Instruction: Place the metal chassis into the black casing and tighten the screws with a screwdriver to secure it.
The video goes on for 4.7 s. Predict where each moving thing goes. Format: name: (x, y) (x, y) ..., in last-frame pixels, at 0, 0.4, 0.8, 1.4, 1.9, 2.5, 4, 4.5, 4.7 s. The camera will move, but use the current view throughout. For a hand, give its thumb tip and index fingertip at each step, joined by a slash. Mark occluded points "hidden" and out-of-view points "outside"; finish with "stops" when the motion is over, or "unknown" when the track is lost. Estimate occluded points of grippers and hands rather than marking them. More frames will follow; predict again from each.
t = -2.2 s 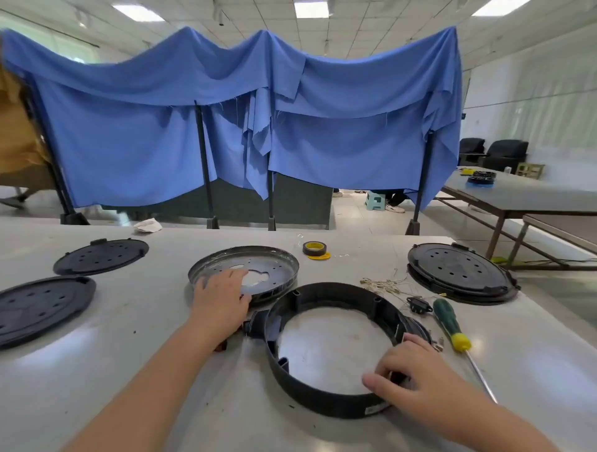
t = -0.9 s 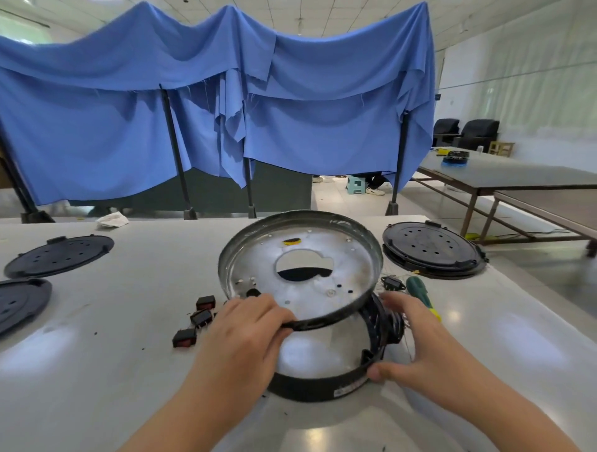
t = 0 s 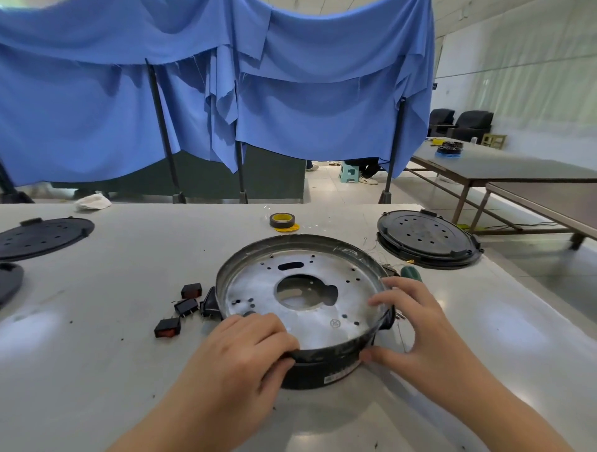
round metal chassis: (302, 294) (301, 295) (295, 288) (302, 207) (304, 186) (312, 244) (293, 273) (291, 283) (294, 287)
black ring casing: (300, 334) (299, 334) (294, 326) (293, 255) (294, 243) (298, 283) (296, 334) stops
left hand: (290, 357)/(293, 355) (298, 379)/(285, 368) (293, 365)/(280, 362) (277, 227)/(271, 233) (288, 196)/(283, 211) (299, 275)/(289, 279) (350, 312)/(336, 313) (349, 334)/(334, 333) (352, 343)/(339, 339)
right hand: (357, 356)/(362, 304) (362, 352)/(381, 297) (378, 326)/(378, 305) (383, 247)/(373, 228) (386, 215)/(373, 212) (393, 269)/(388, 259) (394, 311)/(391, 305) (388, 302)/(392, 310) (391, 304)/(402, 313)

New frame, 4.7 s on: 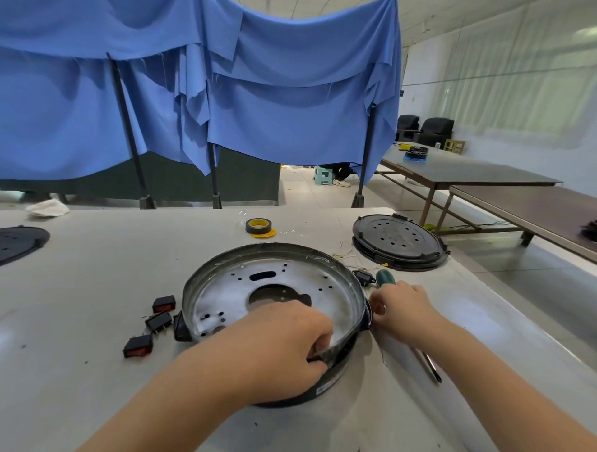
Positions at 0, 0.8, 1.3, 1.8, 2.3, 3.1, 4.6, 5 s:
round metal chassis: (274, 299) (277, 298) (277, 300) hidden hidden (273, 272) (294, 290) (292, 288)
small metal screw: hidden (338, 300) (335, 319) hidden hidden (330, 314) hidden hidden
left hand: (333, 353)/(320, 350) (341, 349)/(326, 342) (319, 372)/(299, 359) unknown
right hand: (368, 308)/(378, 317) (332, 287)/(336, 278) (326, 305)/(330, 301) unknown

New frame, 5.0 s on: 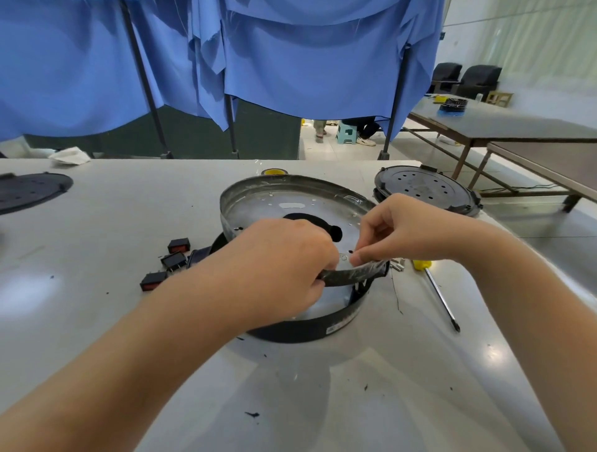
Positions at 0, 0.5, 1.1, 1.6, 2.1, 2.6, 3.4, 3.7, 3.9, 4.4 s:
round metal chassis: (303, 226) (303, 225) (298, 229) (294, 238) (295, 242) (300, 247) stops
green and yellow screwdriver: (424, 267) (424, 267) (424, 267) (424, 267) (424, 267) (424, 267) (442, 233) (427, 187) (403, 175) (383, 168)
left hand: (332, 267)/(328, 274) (331, 262)/(324, 274) (329, 269)/(316, 285) (329, 285)/(322, 298) (333, 293)/(322, 300) (347, 269)/(341, 279) (346, 264)/(350, 266) (308, 245)/(304, 247) (318, 257)/(307, 256) (336, 270)/(295, 269)
right hand: (345, 258)/(355, 258) (350, 263)/(357, 261) (353, 271)/(346, 265) (349, 281)/(346, 273) (348, 273)/(344, 273) (405, 225)/(416, 232) (410, 220)/(419, 213) (405, 161)/(421, 141) (400, 146)/(414, 131) (381, 142)/(395, 113)

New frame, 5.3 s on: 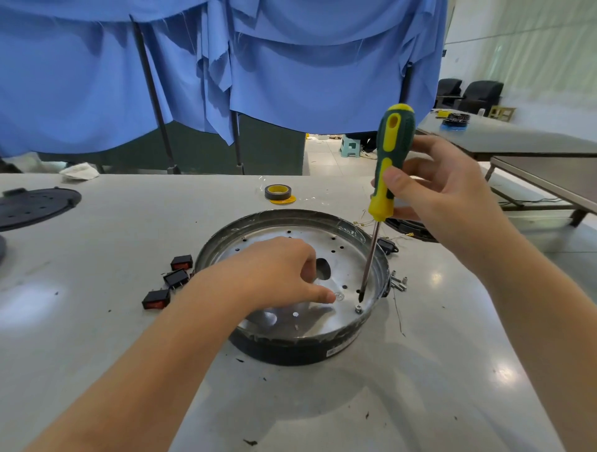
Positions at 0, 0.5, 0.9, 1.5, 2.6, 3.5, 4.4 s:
left hand: (338, 293)/(311, 281) (358, 307)/(353, 301) (365, 305)/(359, 304) (368, 304)/(362, 307) (381, 331)/(357, 312) (374, 293)/(360, 289) (379, 280)/(374, 275)
right hand: (381, 168)/(390, 141) (375, 173)/(381, 142) (364, 182)/(367, 159) (347, 198)/(373, 166) (351, 191)/(394, 175) (362, 176)/(385, 191) (357, 214)/(358, 188)

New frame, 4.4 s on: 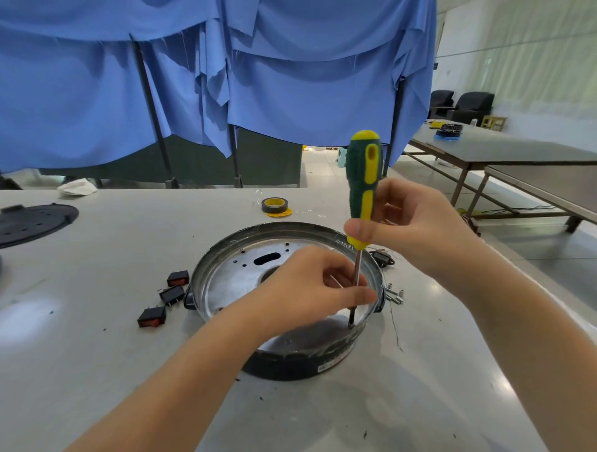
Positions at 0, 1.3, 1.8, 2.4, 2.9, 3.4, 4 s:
green and yellow screwdriver: (359, 235) (366, 235) (370, 235) (361, 236) (375, 235) (366, 235) (355, 235)
left hand: (374, 295)/(369, 290) (361, 282)/(371, 281) (379, 286)/(369, 287) (359, 278)/(377, 277) (373, 283)/(368, 275) (361, 278)/(370, 274) (360, 283)/(373, 284)
right hand: (349, 233)/(351, 205) (354, 217)/(342, 185) (334, 240)/(356, 212) (364, 232)/(341, 190) (332, 237)/(360, 220) (370, 233)/(351, 192) (352, 233)/(337, 194)

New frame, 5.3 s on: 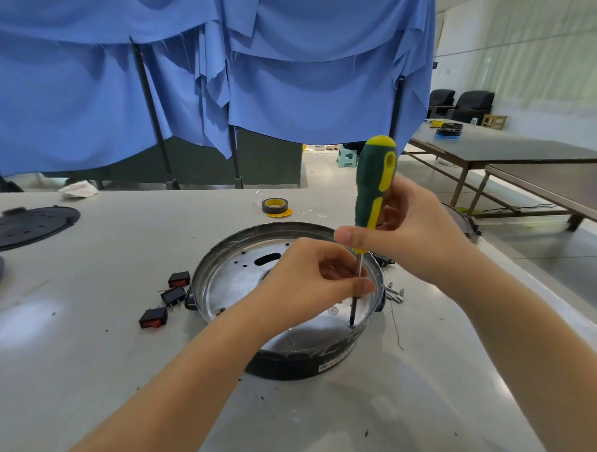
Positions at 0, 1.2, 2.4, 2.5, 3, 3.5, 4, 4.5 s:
green and yellow screwdriver: (365, 235) (352, 236) (360, 236) (357, 236) (356, 237) (348, 239) (377, 239) (361, 240)
left hand: (374, 284)/(371, 275) (361, 273)/(369, 279) (366, 276)/(372, 284) (365, 274)/(373, 282) (361, 272)/(374, 276) (346, 331)/(339, 320) stops
right hand: (333, 237)/(354, 203) (359, 232)/(336, 195) (359, 229)/(342, 192) (357, 229)/(345, 194) (355, 223)/(338, 194) (342, 234)/(332, 199) (336, 230)/(355, 201) (358, 235)/(345, 198)

